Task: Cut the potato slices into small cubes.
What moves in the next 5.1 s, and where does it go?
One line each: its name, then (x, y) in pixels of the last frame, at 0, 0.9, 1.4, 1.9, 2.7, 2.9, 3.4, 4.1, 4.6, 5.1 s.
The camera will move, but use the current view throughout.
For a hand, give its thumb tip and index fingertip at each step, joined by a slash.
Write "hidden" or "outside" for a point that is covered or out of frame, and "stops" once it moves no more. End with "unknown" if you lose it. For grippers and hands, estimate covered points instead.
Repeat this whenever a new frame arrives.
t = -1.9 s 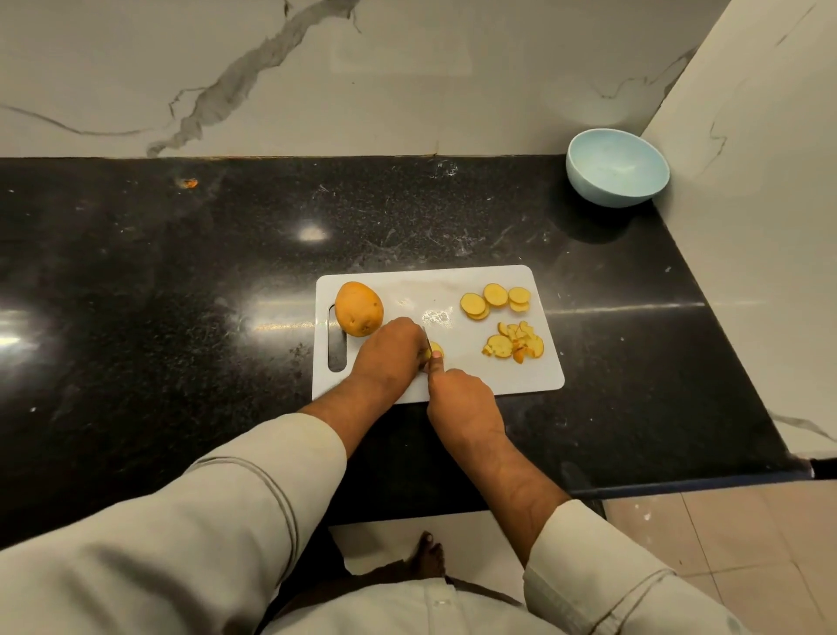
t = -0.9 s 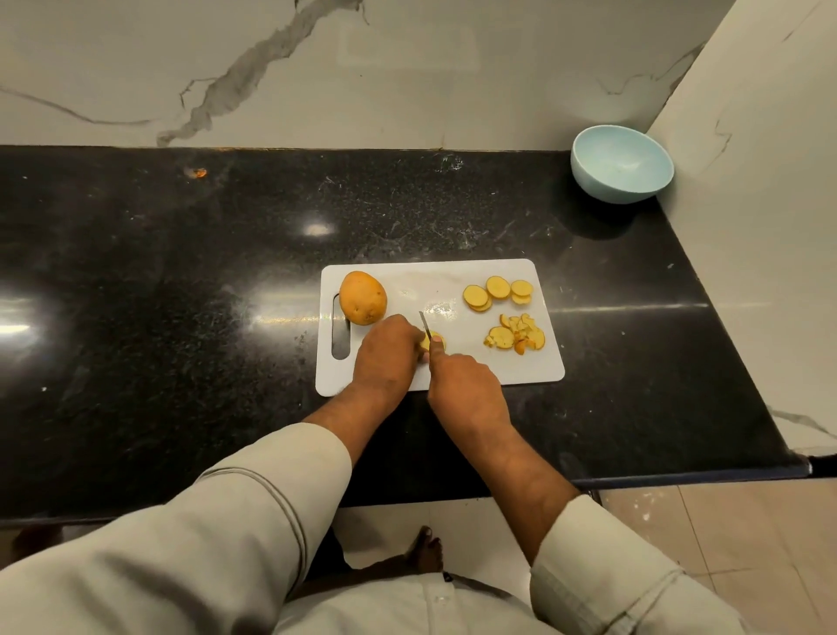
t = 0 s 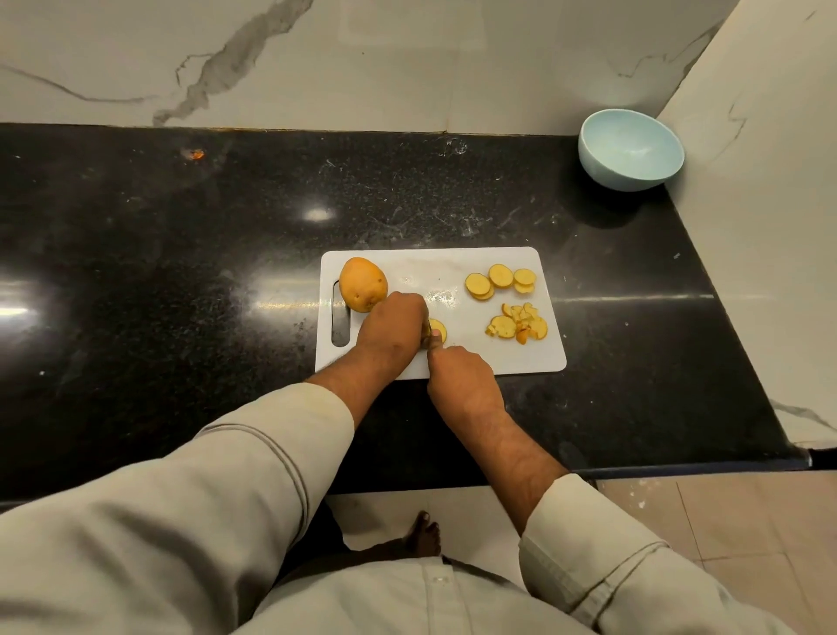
small knife with yellow handle: (430, 333) (432, 339) (427, 334) (429, 345) (463, 350) (469, 348) (458, 349) (454, 337) (454, 336) (459, 333)
left hand: (416, 329)/(418, 333) (424, 337)/(421, 334) (420, 334)/(415, 338) (415, 333)/(416, 330) (425, 337)/(444, 320) (432, 340)/(439, 315) (423, 349)/(427, 309) (420, 346)/(420, 320) (424, 339)/(429, 316) (431, 335)/(434, 306)
right hand: (443, 364)/(435, 335) (441, 373)/(440, 330) (435, 366)/(430, 323) (440, 383)/(433, 336) (465, 388)/(472, 343) (471, 382)/(477, 339) (460, 377)/(465, 340) (457, 365)/(461, 328) (457, 367)/(460, 329) (464, 361)/(468, 324)

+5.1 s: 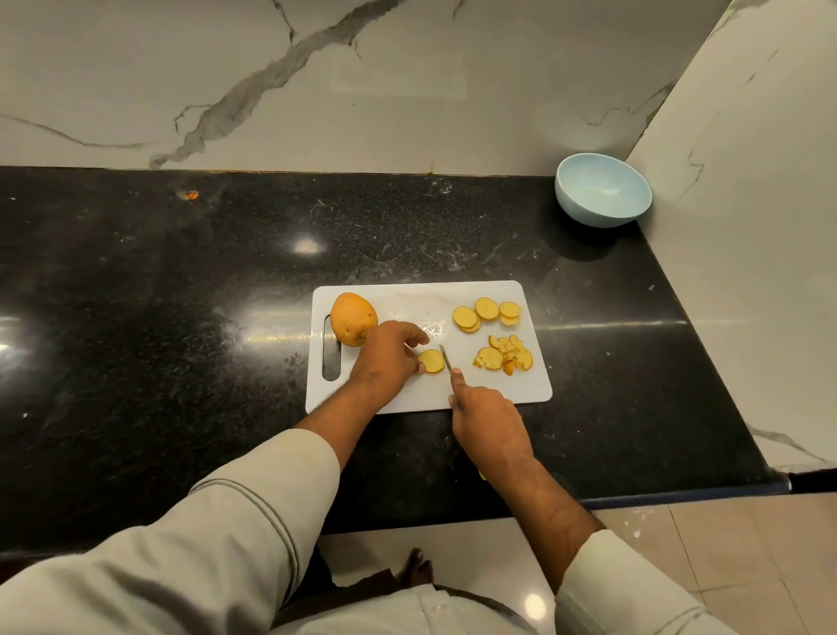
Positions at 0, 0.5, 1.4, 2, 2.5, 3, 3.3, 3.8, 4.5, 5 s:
small knife with yellow handle: (449, 365) (455, 388) (440, 355) (442, 360) (443, 371) (449, 368) (437, 361) (436, 362) (440, 369) (427, 362)
left hand: (421, 368)/(423, 339) (420, 371)/(413, 361) (434, 376)/(427, 336) (428, 355)/(429, 341) (434, 357)/(429, 348) (433, 367)/(427, 352) (430, 366)/(427, 355) (428, 364)/(426, 359) (427, 369)/(421, 358) (415, 362)/(419, 365)
right hand: (453, 393)/(457, 356) (455, 417)/(462, 381) (447, 385)/(447, 347) (446, 390)/(446, 347) (450, 404)/(448, 360) (454, 400)/(455, 359) (442, 392)/(442, 349) (445, 396)/(439, 354) (445, 402)/(445, 361) (439, 391)/(431, 349)

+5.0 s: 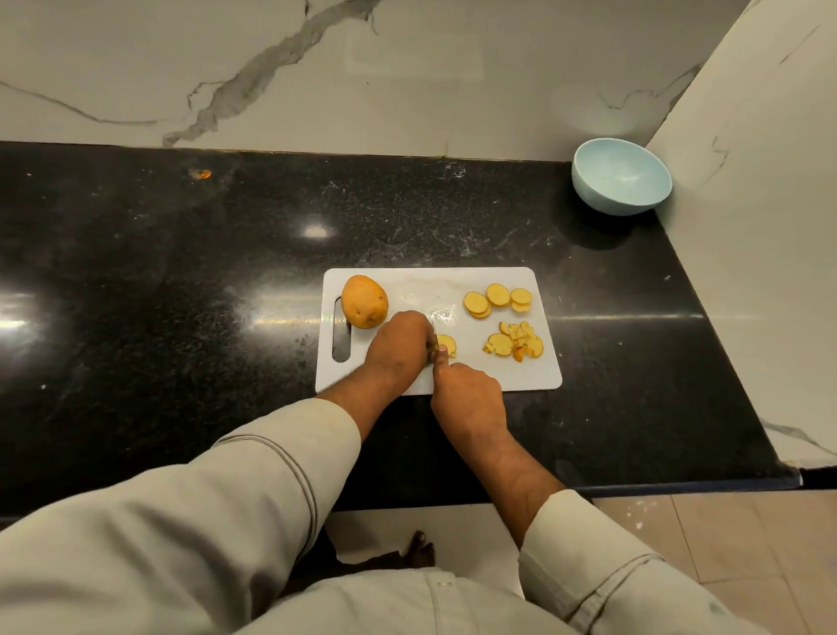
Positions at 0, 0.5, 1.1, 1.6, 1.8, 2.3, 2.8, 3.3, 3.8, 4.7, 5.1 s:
small knife with yellow handle: (437, 347) (452, 382) (435, 348) (433, 351) (434, 349) (439, 373) (442, 345) (487, 344) (489, 338) (462, 365) (449, 356)
stack of round potato slices: (443, 347) (443, 347) (443, 347) (443, 346) (443, 347) (442, 346) (455, 344) (495, 337) stops
stack of round potato slices: (475, 302) (475, 302) (475, 302) (475, 302) (475, 302) (475, 302) (475, 302) (475, 302) (479, 307) (433, 354) (434, 353)
left hand: (425, 346)/(429, 350) (434, 353)/(428, 339) (427, 351)/(428, 351) (425, 348)/(425, 355) (426, 347)/(426, 351) (421, 353)/(415, 333) (410, 340)/(412, 336) (452, 305)/(455, 299) (479, 322)/(475, 293) (436, 368)/(435, 335) (435, 357)/(429, 334)
right hand: (448, 376)/(441, 334) (458, 418)/(458, 374) (441, 380)/(441, 338) (438, 381)/(436, 345) (440, 380)/(438, 342) (440, 406)/(443, 364) (448, 374)/(446, 335) (489, 367)/(491, 334) (486, 358)/(495, 331) (456, 367)/(466, 341) (453, 378)/(460, 343)

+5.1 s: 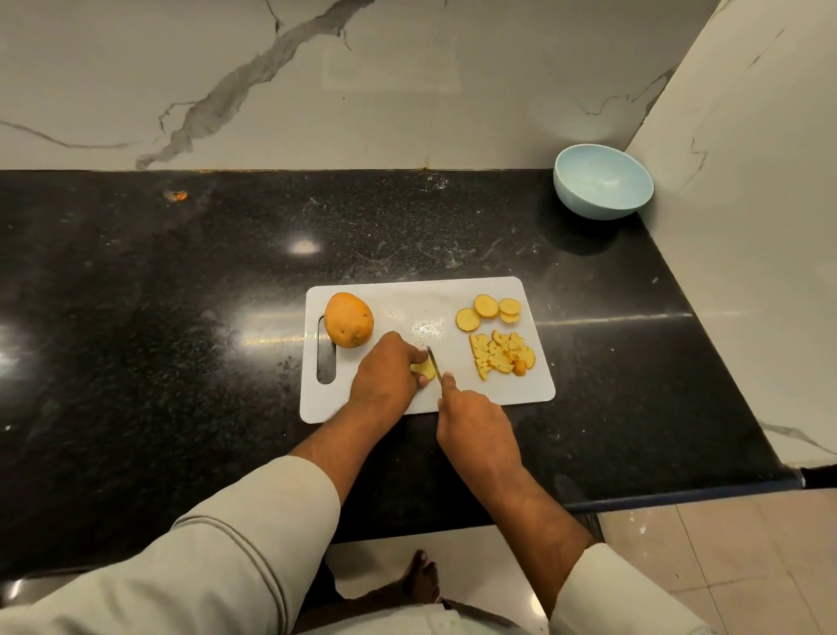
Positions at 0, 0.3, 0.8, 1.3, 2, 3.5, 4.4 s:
small knife with yellow handle: (438, 372) (435, 370) (438, 381) (443, 370) (426, 364) (422, 363) (422, 374)
left hand: (424, 373)/(417, 350) (426, 367)/(418, 357) (426, 368)/(416, 356) (424, 374)/(417, 350) (420, 369)/(417, 366) (409, 369)/(413, 373) (412, 373)/(410, 373)
right hand: (443, 394)/(448, 358) (443, 399)/(445, 358) (446, 416)/(447, 369) (447, 399)/(452, 355) (434, 396)/(433, 350) (431, 396)/(427, 351) (430, 409)/(427, 362)

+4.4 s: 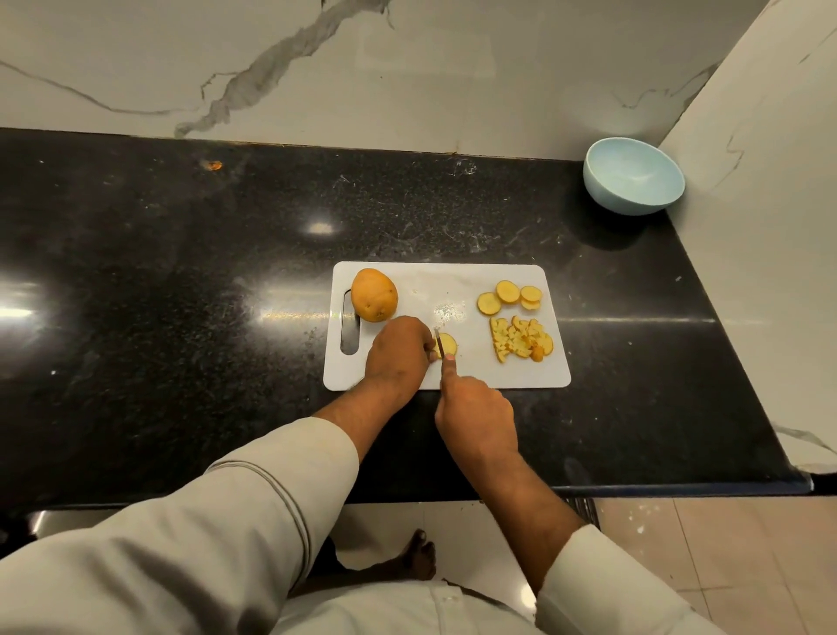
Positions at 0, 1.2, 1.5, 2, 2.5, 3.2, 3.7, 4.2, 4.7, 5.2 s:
small knife with yellow handle: (442, 352) (473, 375) (478, 358) (475, 355) (462, 359) (478, 357) (490, 361) (478, 357) (468, 359) (461, 356)
left hand: (432, 351)/(430, 350) (449, 343)/(428, 332) (458, 330)/(444, 320) (454, 347)/(444, 337) (437, 353)/(433, 332) (452, 361)/(457, 330) (450, 360)/(469, 338) (465, 346)/(446, 317) (454, 352)/(432, 324) (434, 352)/(430, 329)
right hand: (448, 385)/(448, 341) (474, 406)/(480, 366) (480, 390)/(484, 351) (479, 384)/(483, 347) (464, 389)/(469, 349) (480, 382)/(487, 347) (491, 386)/(499, 353) (479, 380)/(486, 349) (468, 381)/(477, 349) (463, 381)/(469, 347)

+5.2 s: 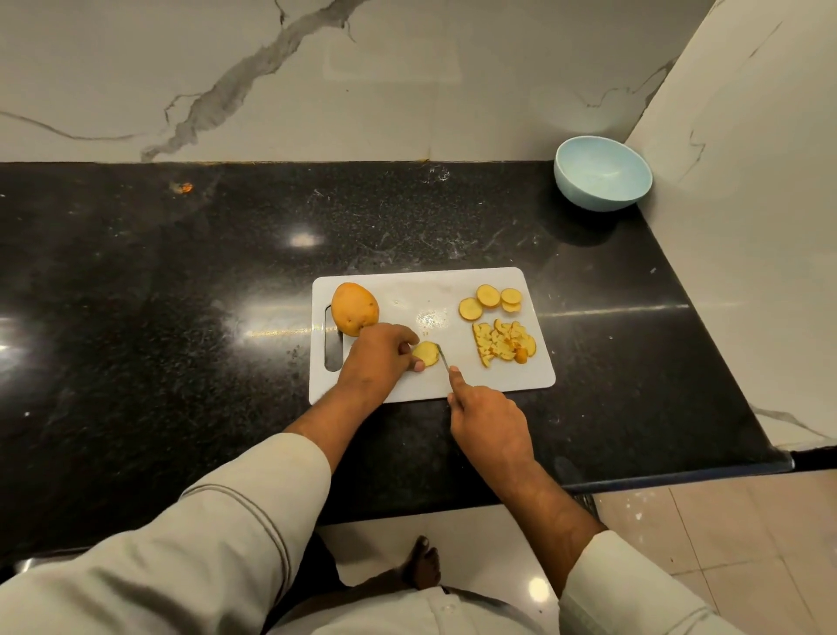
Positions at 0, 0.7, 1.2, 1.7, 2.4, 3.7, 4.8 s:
small knife with yellow handle: (446, 364) (452, 371) (450, 363) (436, 354) (444, 381) (432, 369) (423, 353)
right hand: (449, 389)/(454, 354) (455, 397)/(460, 362) (452, 388)/(457, 353) (444, 381)/(443, 343) (452, 417)/(448, 371) (441, 407)/(439, 360) (434, 388)/(428, 343)

